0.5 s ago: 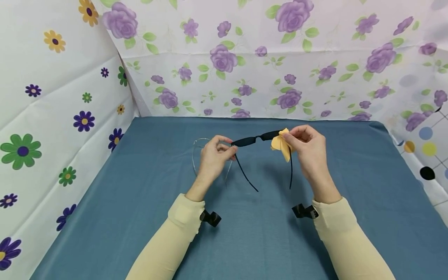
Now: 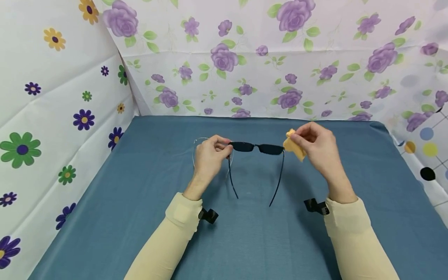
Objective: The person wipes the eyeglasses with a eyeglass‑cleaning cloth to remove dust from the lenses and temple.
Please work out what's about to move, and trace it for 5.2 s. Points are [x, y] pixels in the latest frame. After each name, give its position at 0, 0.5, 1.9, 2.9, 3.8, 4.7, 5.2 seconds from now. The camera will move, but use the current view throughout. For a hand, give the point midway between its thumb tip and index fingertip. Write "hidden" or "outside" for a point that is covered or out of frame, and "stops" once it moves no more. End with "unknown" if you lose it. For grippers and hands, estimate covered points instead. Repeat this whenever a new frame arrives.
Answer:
black sunglasses: [256, 146] [264, 162] [262, 165] [262, 152] [258, 137] [259, 137] [259, 144]
yellow eyeglass-cleaning cloth: [293, 145] [269, 160] [263, 165] [266, 151] [294, 133] [316, 133] [328, 143]
left hand: [230, 144] [237, 151] [238, 153] [235, 145] [233, 134] [236, 135] [238, 138]
right hand: [286, 137] [264, 156] [256, 167] [257, 152] [290, 126] [313, 127] [323, 143]

